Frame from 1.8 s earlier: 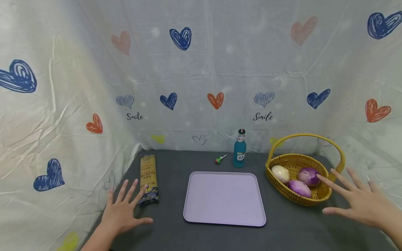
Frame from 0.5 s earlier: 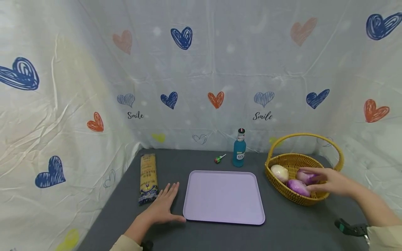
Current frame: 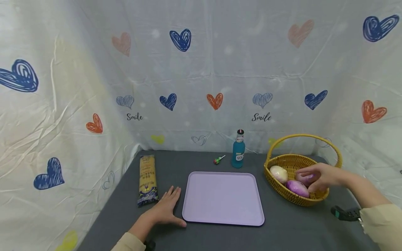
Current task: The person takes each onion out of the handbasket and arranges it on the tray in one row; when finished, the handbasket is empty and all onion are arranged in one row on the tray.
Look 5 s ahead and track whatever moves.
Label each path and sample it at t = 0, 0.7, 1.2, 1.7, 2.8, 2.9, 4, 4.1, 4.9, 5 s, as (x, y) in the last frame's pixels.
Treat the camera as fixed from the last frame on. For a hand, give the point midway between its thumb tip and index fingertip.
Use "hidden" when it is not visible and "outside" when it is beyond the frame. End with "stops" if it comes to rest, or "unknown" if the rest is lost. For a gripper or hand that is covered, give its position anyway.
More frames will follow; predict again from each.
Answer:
purple onion: (298, 188) (297, 187) (297, 187) (295, 184) (289, 179) (288, 178) (280, 177) (279, 177) (272, 174) (270, 174)
right hand: (301, 182) (294, 188) (293, 187) (292, 183) (287, 176) (287, 176) (277, 175) (276, 176) (269, 174) (267, 174)

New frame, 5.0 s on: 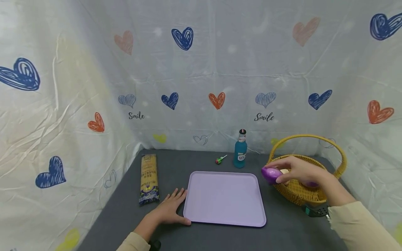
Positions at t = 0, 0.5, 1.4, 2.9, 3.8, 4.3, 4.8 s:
purple onion: (273, 175) (266, 175) (253, 176) (229, 176) (215, 178) (207, 180) (202, 182)
right hand: (270, 175) (264, 175) (250, 175) (226, 176) (212, 178) (204, 181) (198, 183)

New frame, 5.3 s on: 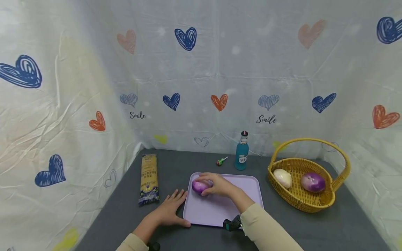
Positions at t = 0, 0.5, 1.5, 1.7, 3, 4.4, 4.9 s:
right hand: (197, 188) (198, 185) (216, 174) (223, 172) (263, 168) (282, 179) (281, 183)

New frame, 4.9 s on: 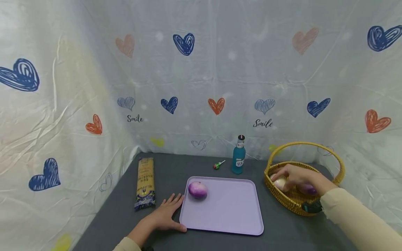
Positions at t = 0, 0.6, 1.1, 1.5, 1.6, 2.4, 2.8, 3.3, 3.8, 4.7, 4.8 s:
white onion: (281, 183) (284, 175) (283, 173) (281, 172) (279, 172) (263, 174) (257, 177) (247, 180) (235, 183) (222, 191) (221, 191)
right hand: (278, 186) (280, 177) (281, 175) (277, 173) (276, 173) (259, 175) (253, 176) (244, 180) (232, 183) (218, 189) (218, 189)

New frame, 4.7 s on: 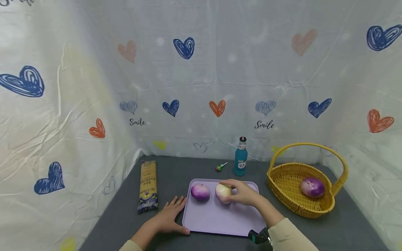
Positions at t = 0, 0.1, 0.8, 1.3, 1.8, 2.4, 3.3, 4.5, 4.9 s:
right hand: (220, 191) (220, 191) (218, 190) (222, 184) (230, 177) (246, 174) (280, 175) (309, 191) (311, 191)

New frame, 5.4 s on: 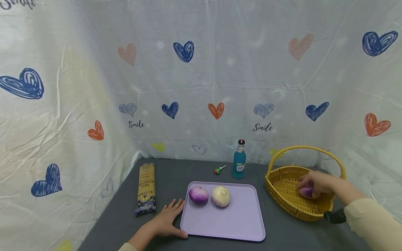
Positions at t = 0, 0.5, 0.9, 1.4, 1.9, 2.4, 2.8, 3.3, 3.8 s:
purple onion: (308, 190) (303, 184) (297, 180) (284, 181) (271, 186) (256, 189) (249, 193) (245, 197) (246, 197)
right hand: (306, 192) (299, 187) (293, 183) (283, 183) (269, 188) (253, 192) (246, 197) (241, 199) (242, 197)

